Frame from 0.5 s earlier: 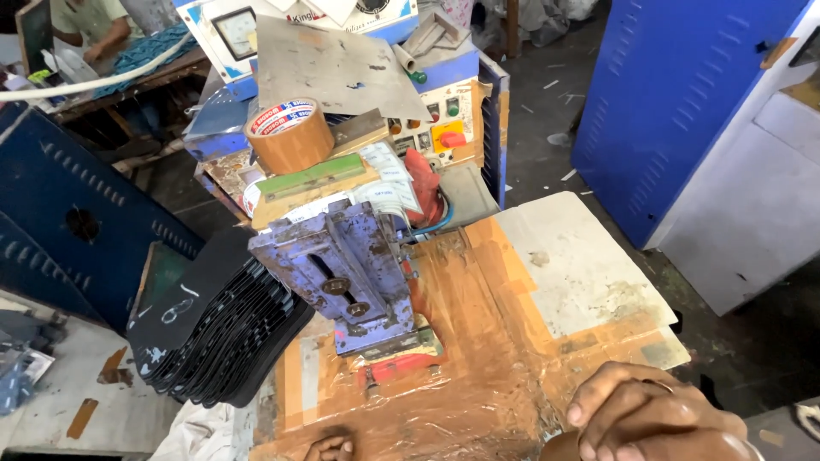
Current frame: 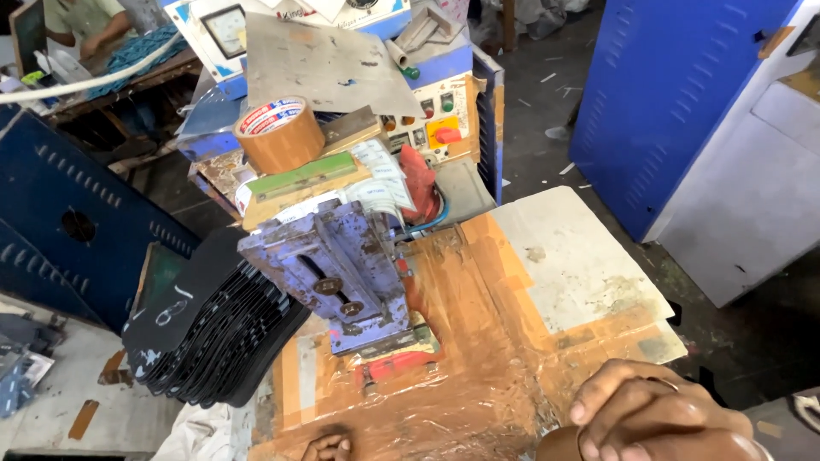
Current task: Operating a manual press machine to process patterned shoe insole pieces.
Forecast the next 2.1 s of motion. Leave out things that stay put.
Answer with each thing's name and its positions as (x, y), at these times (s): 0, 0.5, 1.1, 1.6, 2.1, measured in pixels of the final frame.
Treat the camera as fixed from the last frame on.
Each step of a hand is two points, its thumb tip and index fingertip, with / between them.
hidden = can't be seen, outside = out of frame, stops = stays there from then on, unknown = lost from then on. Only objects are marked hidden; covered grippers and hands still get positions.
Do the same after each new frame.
right hand: (667, 457)/(632, 444) outside/(655, 451) (741, 454)/(655, 437) outside outside

